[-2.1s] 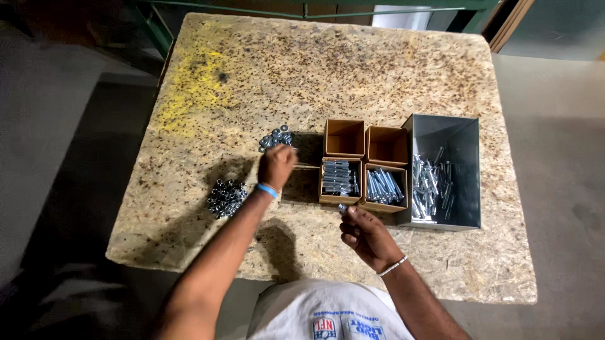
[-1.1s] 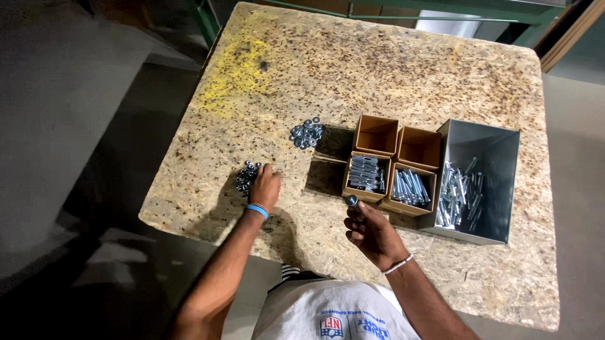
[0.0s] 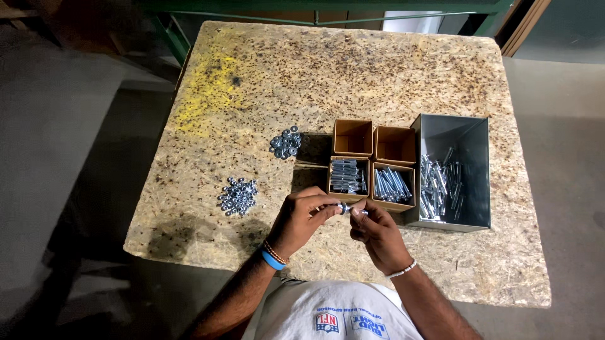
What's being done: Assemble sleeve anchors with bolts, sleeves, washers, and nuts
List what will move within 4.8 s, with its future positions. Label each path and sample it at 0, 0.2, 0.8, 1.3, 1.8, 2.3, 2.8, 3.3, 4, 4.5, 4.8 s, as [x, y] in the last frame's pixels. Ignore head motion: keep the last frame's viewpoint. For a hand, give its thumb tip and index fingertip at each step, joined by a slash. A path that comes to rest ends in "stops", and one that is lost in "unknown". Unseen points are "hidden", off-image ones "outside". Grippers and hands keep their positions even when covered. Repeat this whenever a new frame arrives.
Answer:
steel bolt with sleeve: [354, 210] [354, 209] [353, 211] [353, 212] [360, 214] [402, 190] hidden hidden hidden hidden hidden
steel anchor bolt: hidden hidden hidden hidden hidden hidden hidden hidden [398, 186] [373, 192] [367, 194]
steel anchor sleeve: hidden hidden hidden hidden hidden hidden hidden hidden [339, 184] [339, 197] [336, 200]
left hand: [338, 208]/[342, 200] [337, 207]/[339, 200] [337, 211]/[345, 200] [331, 213]/[339, 207] [343, 210]/[338, 216] [350, 204]/[350, 205] [337, 201]/[338, 205] [339, 192]/[337, 192] [341, 184]/[341, 182] [336, 198]/[335, 191] [334, 201]/[333, 194]
right hand: [352, 209]/[353, 213] [352, 209]/[352, 213] [349, 211]/[349, 214] [350, 212]/[351, 216] [355, 214]/[357, 216] [399, 200]/[395, 200] [438, 170]/[448, 168] [379, 199]/[382, 196] [412, 193]/[411, 186] [389, 187]/[383, 185] [383, 190]/[378, 187]

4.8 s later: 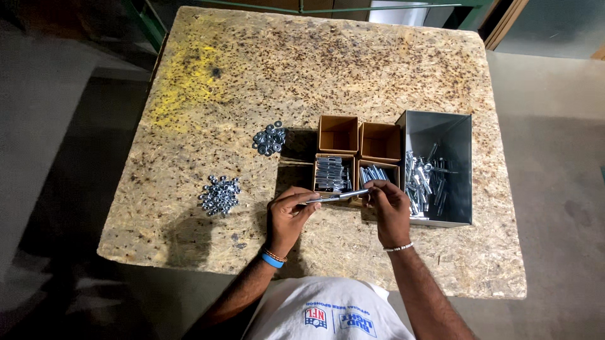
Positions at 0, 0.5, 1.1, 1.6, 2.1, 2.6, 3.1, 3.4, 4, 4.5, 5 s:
steel anchor bolt: [354, 194] [337, 201] [344, 194] [328, 201] [317, 200] [320, 204] [330, 208] stops
steel anchor sleeve: [322, 200] [326, 203] [347, 200] [332, 206] [321, 206] [324, 210] hidden hidden hidden hidden hidden
steel washer: hidden hidden hidden hidden [317, 199] [318, 202] [327, 205] [328, 208] [327, 209] [326, 213] [325, 207]
steel hex nut: hidden hidden hidden hidden hidden [255, 182] [320, 204] [323, 208] [323, 209] [323, 214] [321, 208]
left hand: [320, 201]/[319, 195] [327, 204]/[327, 197] [271, 156]/[261, 155] [305, 180]/[302, 195] [278, 201]/[273, 185] [258, 186]/[255, 183] [321, 203]/[322, 194] [322, 201]/[326, 194] [324, 210]/[325, 199] [322, 214]/[327, 208] [319, 210]/[324, 200]
right hand: [370, 189]/[365, 186] [354, 197]/[344, 192] [350, 198]/[340, 194] [334, 204]/[326, 205] [323, 202]/[311, 204] [327, 204]/[314, 206] [336, 208]/[323, 206] [337, 210]/[325, 204] [337, 212]/[324, 206] [334, 213]/[324, 209] [334, 208]/[324, 209]

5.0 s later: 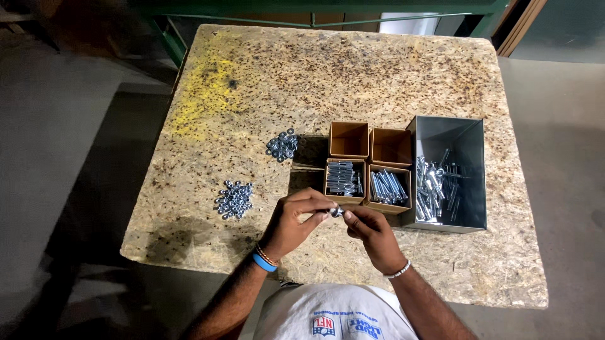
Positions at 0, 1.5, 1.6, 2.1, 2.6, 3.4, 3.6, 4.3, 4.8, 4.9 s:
steel anchor bolt: [342, 213] [342, 211] [341, 212] [343, 212] [373, 192] hidden hidden hidden hidden hidden
steel anchor bolt: hidden hidden hidden hidden hidden hidden hidden [407, 187] [376, 204] [366, 207]
left hand: [331, 213]/[335, 202] [328, 210]/[335, 200] [333, 211]/[333, 205] [329, 202]/[327, 201] [337, 210]/[340, 203] [332, 214]/[333, 214] [335, 213]/[334, 215] [332, 190]/[331, 184] [332, 199]/[335, 195] [331, 206]/[333, 199]
right hand: [345, 211]/[336, 213] [342, 211]/[335, 208] [341, 210]/[333, 208] [344, 210]/[335, 207] [376, 205]/[371, 206] [397, 195]/[397, 190] [388, 187]/[390, 181] [416, 191]/[414, 190] [373, 203]/[373, 196] [365, 207]/[365, 202]

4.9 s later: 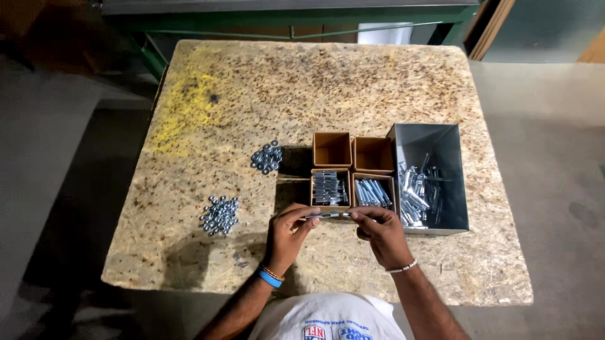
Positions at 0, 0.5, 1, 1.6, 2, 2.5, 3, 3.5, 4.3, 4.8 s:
steel anchor bolt: [352, 215] [330, 231] [331, 228] [344, 232] [338, 226] [334, 228] [330, 229] [335, 230] [338, 235] [343, 235]
steel anchor sleeve: [321, 215] [316, 232] [337, 230] [352, 237] [342, 230] hidden hidden hidden hidden [351, 237]
steel washer: hidden hidden hidden hidden [289, 181] [317, 223] [328, 226] [331, 226] [331, 234] [332, 232]
left hand: [317, 216]/[319, 209] [317, 233]/[320, 225] [290, 174]/[292, 168] [289, 171]/[290, 173] [287, 182]/[289, 184] [310, 232]/[316, 220] [241, 219]/[237, 213] [247, 206]/[241, 206] [328, 240]/[328, 230] [329, 234]/[328, 229]
right hand: [351, 215]/[350, 210] [328, 231]/[325, 219] [338, 229]/[334, 226] [352, 230]/[347, 232] [341, 232]/[342, 232] [325, 227]/[330, 233] [334, 227]/[336, 230] [339, 229]/[342, 231] [337, 236]/[339, 237] [339, 236]/[339, 235]

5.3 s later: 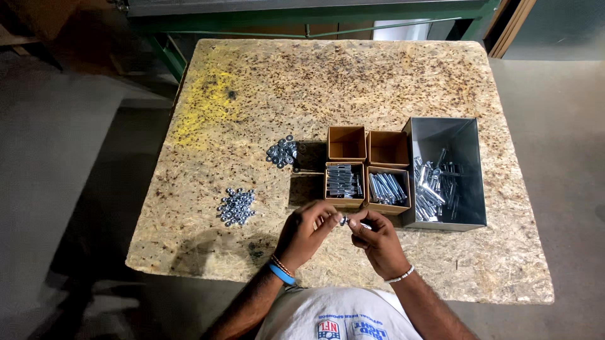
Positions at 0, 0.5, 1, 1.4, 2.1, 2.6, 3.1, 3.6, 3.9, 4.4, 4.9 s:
steel anchor bolt: [357, 223] [350, 224] [412, 182] hidden hidden hidden hidden hidden hidden hidden hidden
steel anchor sleeve: [365, 226] [392, 204] [414, 185] hidden hidden hidden hidden hidden hidden hidden hidden
steel anchor bolt: hidden hidden hidden hidden hidden [401, 189] [378, 203] [351, 210] [336, 217] [338, 215] [347, 215]
steel anchor sleeve: hidden hidden hidden hidden hidden hidden [334, 201] [330, 212] [329, 217] [344, 217] [354, 217]
left hand: [336, 214]/[337, 213] [339, 219]/[334, 225] [339, 201]/[336, 202] [340, 206]/[340, 210] [338, 203]/[337, 201] [332, 189]/[331, 186] [329, 205]/[332, 196] [322, 215]/[327, 205] [329, 216]/[333, 208] [293, 167]/[302, 156] [289, 173]/[289, 177]
right hand: [350, 223]/[350, 222] [349, 219]/[348, 224] [406, 188]/[403, 186] [432, 187]/[445, 180] [408, 200]/[408, 195] [408, 198]/[409, 192] [373, 204]/[372, 202] [349, 211]/[351, 210] [338, 218]/[335, 215] [347, 218]/[343, 216] [356, 219]/[352, 217]

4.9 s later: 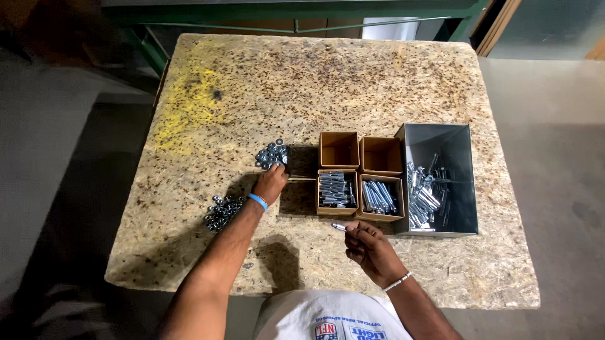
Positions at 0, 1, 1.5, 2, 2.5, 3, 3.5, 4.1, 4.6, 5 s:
steel anchor bolt: [340, 227] [329, 229] [328, 229] [339, 230] [347, 231] [351, 229] [340, 233] hidden hidden hidden
steel anchor sleeve: [347, 229] [333, 233] [332, 233] [347, 232] [355, 233] [358, 231] [344, 235] hidden hidden hidden
left hand: [279, 178]/[279, 182] [274, 229]/[283, 221] [240, 220]/[241, 222] [324, 232]/[326, 224] [326, 236]/[335, 228] [319, 235]/[337, 227] [327, 230]/[331, 227] [320, 227]/[318, 218] [315, 233]/[315, 225] [324, 224]/[322, 219]
right hand: [349, 231]/[346, 229] [334, 228]/[340, 237] [334, 233]/[338, 236] [342, 231]/[341, 234] [347, 233]/[346, 234] [349, 231]/[347, 230] [344, 230]/[342, 232] [411, 194]/[413, 191] [383, 209]/[390, 201] [381, 206]/[381, 205]

